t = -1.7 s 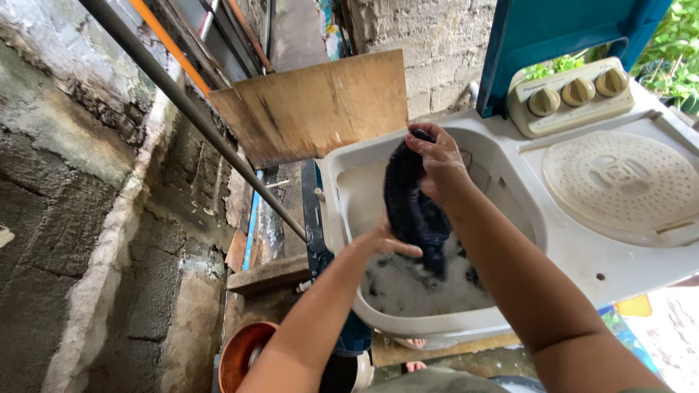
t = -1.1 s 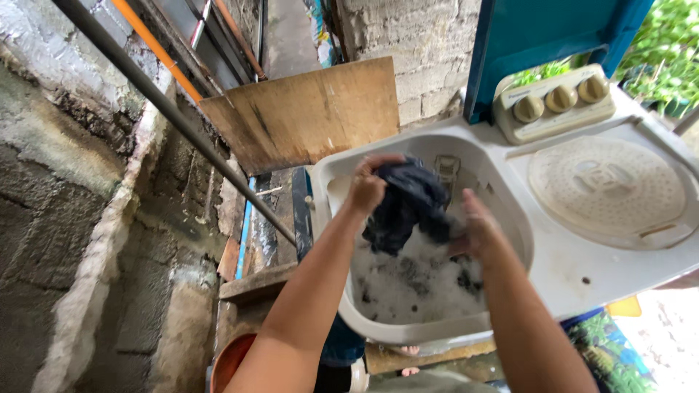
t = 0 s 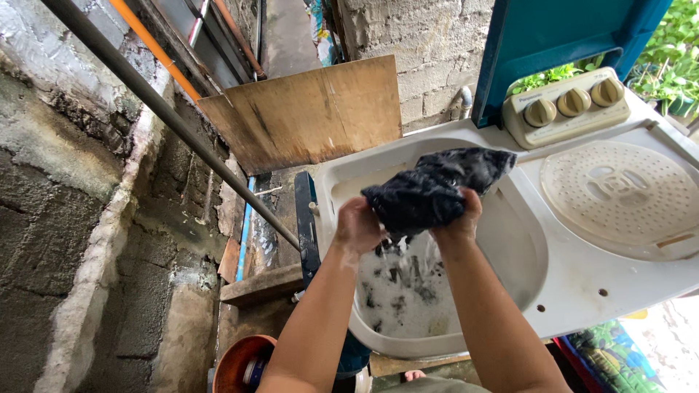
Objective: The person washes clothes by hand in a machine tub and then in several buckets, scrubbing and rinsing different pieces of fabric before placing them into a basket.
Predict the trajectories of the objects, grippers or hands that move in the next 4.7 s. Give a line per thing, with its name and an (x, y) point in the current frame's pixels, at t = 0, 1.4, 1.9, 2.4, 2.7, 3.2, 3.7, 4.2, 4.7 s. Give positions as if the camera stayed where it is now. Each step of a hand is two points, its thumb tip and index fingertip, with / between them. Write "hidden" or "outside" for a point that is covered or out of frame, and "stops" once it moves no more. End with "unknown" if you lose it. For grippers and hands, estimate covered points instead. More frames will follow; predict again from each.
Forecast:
navy blue garment: (431, 194) (394, 222) (390, 239) (393, 224) (364, 294) outside outside hidden hidden
left hand: (360, 189)/(394, 189) (387, 191)/(402, 198) (411, 191)/(419, 203) (342, 208)/(351, 215) (250, 384)/(262, 375) outside (318, 336)/(305, 323) (398, 243)/(401, 230) (403, 246)/(397, 243)
right hand: (464, 191)/(436, 168) (388, 223)/(384, 198) (383, 282)/(374, 257) (394, 211)/(398, 202) (355, 318)/(346, 318) outside (414, 302)/(406, 296) (450, 245)/(452, 246) (428, 267)/(430, 267)

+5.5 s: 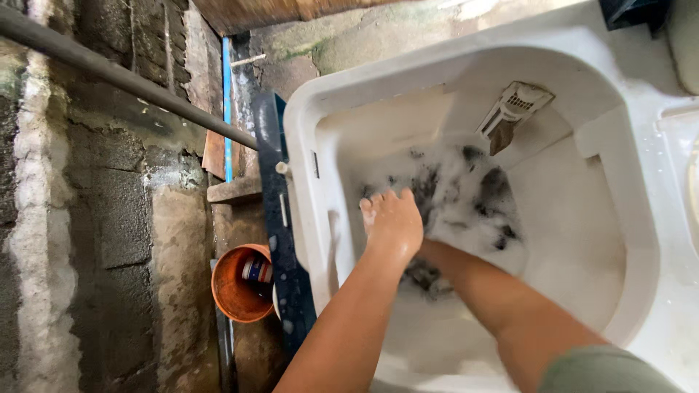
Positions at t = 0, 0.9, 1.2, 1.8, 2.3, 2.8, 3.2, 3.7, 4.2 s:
black garment: hidden (454, 88) (449, 116) (424, 115) (430, 125) (426, 135) (357, 188) (345, 353) (345, 353)
left hand: (402, 225)/(402, 211) (400, 153)/(386, 91) (464, 238)/(504, 136) (377, 156)/(397, 129) (394, 147)/(442, 163) (448, 177)/(476, 202) (230, 342)/(261, 313) outside (361, 306)/(347, 288)
right hand: (388, 237)/(388, 231) (607, 170)/(566, 153) (507, 213)/(453, 170) (494, 195)/(451, 176) (491, 187)/(470, 164) (447, 282)/(422, 250) (337, 384)/(328, 363) outside (414, 257)/(415, 243)

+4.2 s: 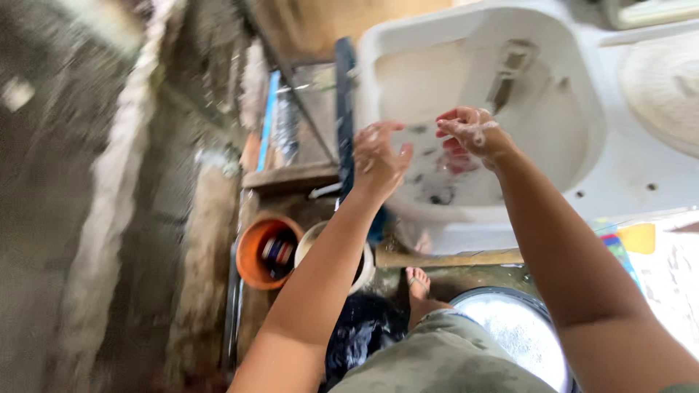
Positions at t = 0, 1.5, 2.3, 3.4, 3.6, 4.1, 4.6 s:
pink and dark gray clothing: (457, 163) (446, 100) (453, 100) (335, 253) (327, 333) (363, 322) (363, 322)
left hand: (406, 144)/(399, 127) (433, 147)/(441, 108) (430, 81)/(450, 73) (279, 236)/(276, 222) (272, 269)/(271, 258) (413, 133)/(410, 114) (428, 158)/(423, 153)
right hand: (443, 121)/(442, 124) (454, 79)/(443, 66) (478, 77)/(479, 72) (317, 251)/(313, 236) (322, 314)/(304, 285) (424, 124)/(426, 116) (501, 196)/(508, 193)

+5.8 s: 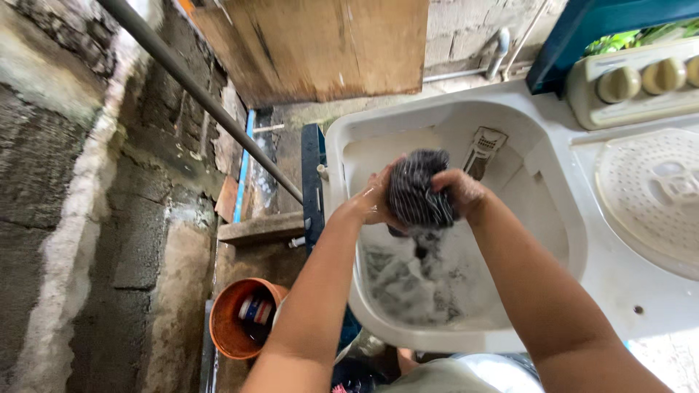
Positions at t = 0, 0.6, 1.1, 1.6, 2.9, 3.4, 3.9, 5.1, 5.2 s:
dark striped garment: (421, 191) (444, 181) (421, 185) (407, 204) outside stops
left hand: (402, 232)/(401, 161) (419, 202)/(451, 182) (402, 178)/(418, 168) (402, 195)/(421, 189) (386, 244)/(381, 208) (387, 222)/(386, 215) (387, 231)/(384, 218) (427, 198)/(417, 152) (428, 177)/(408, 142)
right hand: (433, 185)/(414, 183) (497, 173)/(444, 172) (444, 180)/(443, 167) (414, 235)/(413, 217) (396, 193)/(396, 185) (387, 224)/(390, 201) (410, 295)/(409, 284) (461, 203)/(457, 164) (478, 200)/(482, 157)

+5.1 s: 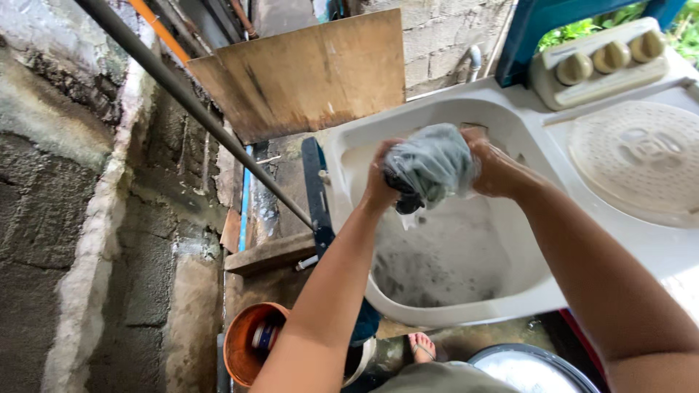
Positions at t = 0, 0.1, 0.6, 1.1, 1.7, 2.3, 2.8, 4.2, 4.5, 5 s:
pale blue-gray and black clothing: (428, 166) (430, 164) (440, 184) (416, 182) (354, 312) outside outside outside hidden hidden
black and cream clothes bundle: hidden hidden hidden hidden hidden hidden hidden (410, 194) (415, 148) (435, 179)
left hand: (420, 184)/(406, 144) (418, 163)/(396, 134) (449, 185)/(443, 171) (419, 162)/(422, 163) (320, 340)/(299, 294) (321, 318)/(298, 294) (413, 201)/(413, 197) (407, 231)/(385, 167) (424, 204)/(418, 185) (419, 154)/(423, 150)
right hand: (453, 186)/(443, 151) (467, 180)/(465, 142) (466, 165)/(438, 159) (429, 169)/(431, 166) (352, 276)/(356, 272) (327, 289)/(320, 271) (445, 200)/(467, 197) (416, 182)/(413, 187) (456, 121)/(435, 118) (435, 209)/(434, 204)

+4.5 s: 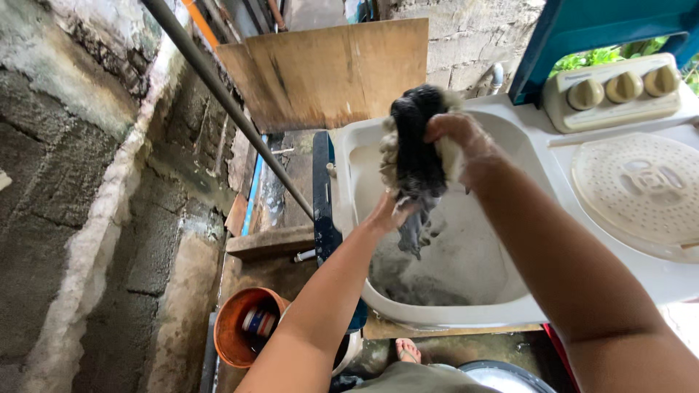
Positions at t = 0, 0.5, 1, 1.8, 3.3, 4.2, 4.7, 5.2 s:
black and cream clothes bundle: (417, 153) (432, 184) (441, 184) (418, 186) outside hidden hidden hidden
left hand: (421, 209)/(418, 191) (421, 159)/(426, 157) (438, 175)/(409, 140) (399, 165)/(411, 165) (343, 279)/(313, 251) (411, 212)/(415, 210) (423, 212)/(420, 205) (425, 182)/(412, 182)
right hand: (459, 132)/(440, 128) (430, 214)/(430, 210) (468, 181)/(428, 185) (418, 173)/(427, 172) (367, 248)/(365, 238) (429, 240)/(440, 235) (415, 288)/(418, 282) (389, 246)/(384, 237)

